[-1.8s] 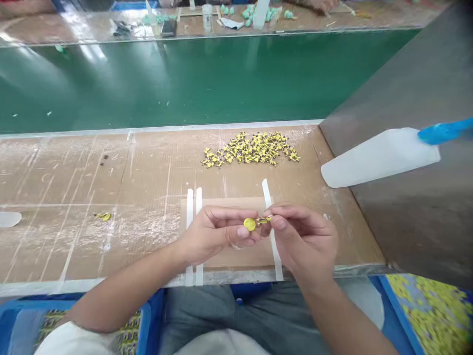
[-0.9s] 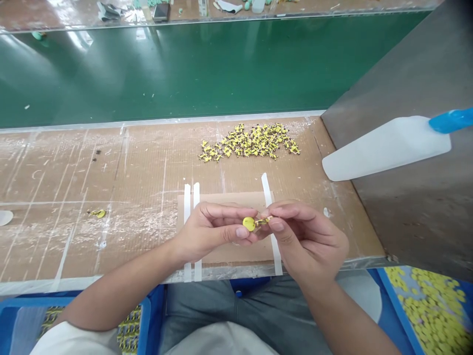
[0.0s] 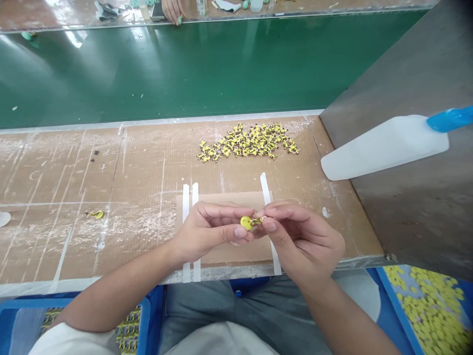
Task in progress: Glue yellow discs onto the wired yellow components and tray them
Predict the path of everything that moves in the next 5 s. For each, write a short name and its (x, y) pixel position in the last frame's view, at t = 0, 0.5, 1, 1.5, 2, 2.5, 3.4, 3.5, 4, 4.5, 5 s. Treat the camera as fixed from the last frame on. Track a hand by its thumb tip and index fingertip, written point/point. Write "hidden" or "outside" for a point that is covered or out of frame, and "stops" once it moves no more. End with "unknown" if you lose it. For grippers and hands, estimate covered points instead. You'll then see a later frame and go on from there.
small yellow and black figure on a yellow disc: (250, 223) (249, 223) (248, 223) (247, 224) (246, 224) (246, 224) (242, 238) (243, 241) (245, 250) (246, 241) (251, 239)
left hand: (245, 234)/(251, 213) (248, 236)/(252, 213) (247, 236)/(251, 212) (248, 235)/(251, 213) (248, 236)/(252, 213) (247, 236)/(250, 214) (246, 250)/(239, 229) (247, 255)/(240, 233) (246, 262)/(243, 244) (249, 256)/(241, 237) (247, 246)/(247, 240)
right hand: (267, 220)/(271, 217) (263, 224)/(268, 218) (260, 225)/(265, 220) (259, 226)/(265, 221) (258, 226)/(263, 222) (258, 224)/(262, 220) (253, 236)/(257, 231) (252, 238)/(256, 234) (255, 247)/(258, 246) (255, 237)/(257, 233) (254, 234)/(253, 223)

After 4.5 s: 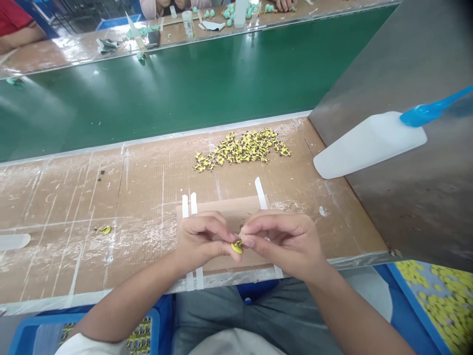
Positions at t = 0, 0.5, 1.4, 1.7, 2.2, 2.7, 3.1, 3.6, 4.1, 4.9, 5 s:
small yellow and black figure on a yellow disc: (237, 246) (242, 244) (238, 235) (244, 233) (243, 233) (244, 232) (241, 233) (241, 233) (239, 233) (251, 250) (250, 246)
left hand: (243, 260)/(234, 242) (241, 251)/(237, 245) (238, 248)/(232, 229) (235, 243)/(239, 228) (232, 240)/(231, 219) (235, 240)/(233, 217) (230, 241)/(220, 219) (231, 240)/(218, 215) (233, 243)/(207, 195) (244, 253)/(229, 217) (243, 252)/(226, 217)
right hand: (246, 242)/(246, 238) (245, 238)/(244, 229) (255, 251)/(252, 250) (256, 245)/(254, 246) (254, 241)/(252, 243) (257, 238)/(253, 246) (253, 240)/(251, 243) (254, 241)/(251, 247) (252, 253)/(256, 246) (246, 245)/(244, 238) (245, 242)/(244, 231)

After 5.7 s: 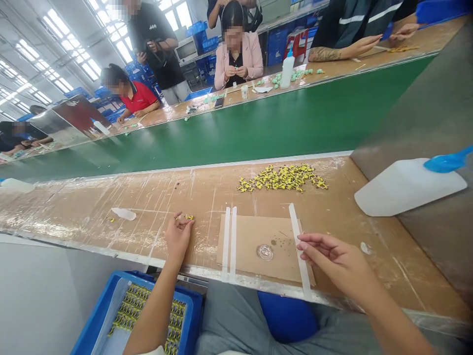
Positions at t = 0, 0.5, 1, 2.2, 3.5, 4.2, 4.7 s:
small yellow and black figure on a yellow disc: (182, 221) (246, 256) (255, 269) (276, 298) (280, 311) (278, 316) (278, 320)
left hand: (194, 220)/(182, 212) (237, 261)/(231, 244) (244, 276)/(225, 254) (268, 313)/(243, 285) (275, 316)/(265, 310) (281, 321)/(273, 324) (280, 324)/(273, 327)
right hand: (302, 244)/(299, 240) (266, 261)/(259, 243) (256, 272)/(255, 265) (281, 302)/(277, 297) (284, 314)/(279, 310) (279, 320)/(277, 315) (279, 323)/(277, 318)

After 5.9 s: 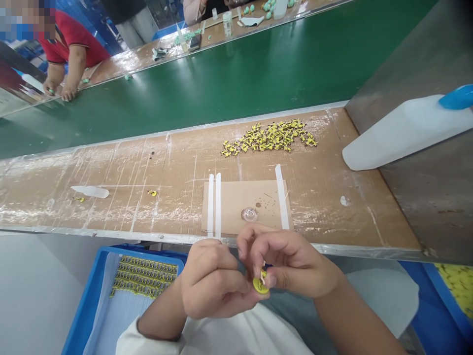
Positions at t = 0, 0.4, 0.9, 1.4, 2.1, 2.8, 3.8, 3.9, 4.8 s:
small yellow and black figure on a yellow disc: (262, 282) (262, 280) (258, 268) (255, 263) (254, 261) (253, 257) (256, 265) (257, 266) (231, 244)
left hand: (262, 282)/(248, 285) (263, 285)/(252, 282) (254, 273)/(254, 277) (254, 272)/(249, 267) (248, 265)/(248, 265) (249, 264)/(245, 261) (258, 281)/(247, 271) (258, 281)/(248, 270) (235, 260)/(227, 250)
right hand: (267, 286)/(263, 282) (265, 282)/(262, 279) (260, 270)/(256, 266) (258, 262)/(255, 259) (255, 258)/(256, 261) (254, 254)/(256, 255) (258, 263)/(258, 267) (258, 263)/(258, 266) (233, 244)/(234, 240)

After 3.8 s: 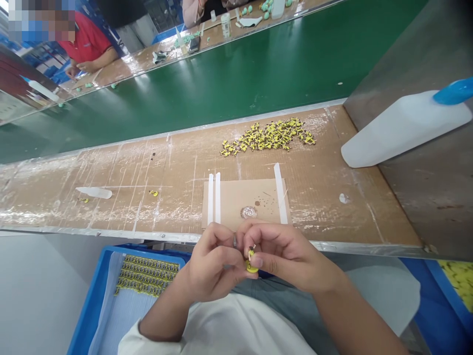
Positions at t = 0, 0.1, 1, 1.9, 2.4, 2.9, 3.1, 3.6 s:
small yellow and black figure on a yellow disc: (252, 260) (252, 261) (229, 242) (150, 281) (115, 302) (119, 297) (116, 296) hidden
left hand: (255, 276)/(243, 266) (254, 276)/(244, 265) (233, 257)/(225, 247) (148, 286)/(149, 279) (114, 301)/(112, 304) (120, 297)/(118, 299) (115, 297)/(112, 300) (133, 241)/(131, 237)
right hand: (253, 257)/(253, 261) (253, 258)/(253, 261) (230, 241)/(231, 237) (208, 271)/(209, 260) (188, 249)/(195, 244) (190, 248)/(197, 242) (189, 248)/(195, 242) (193, 244)/(193, 245)

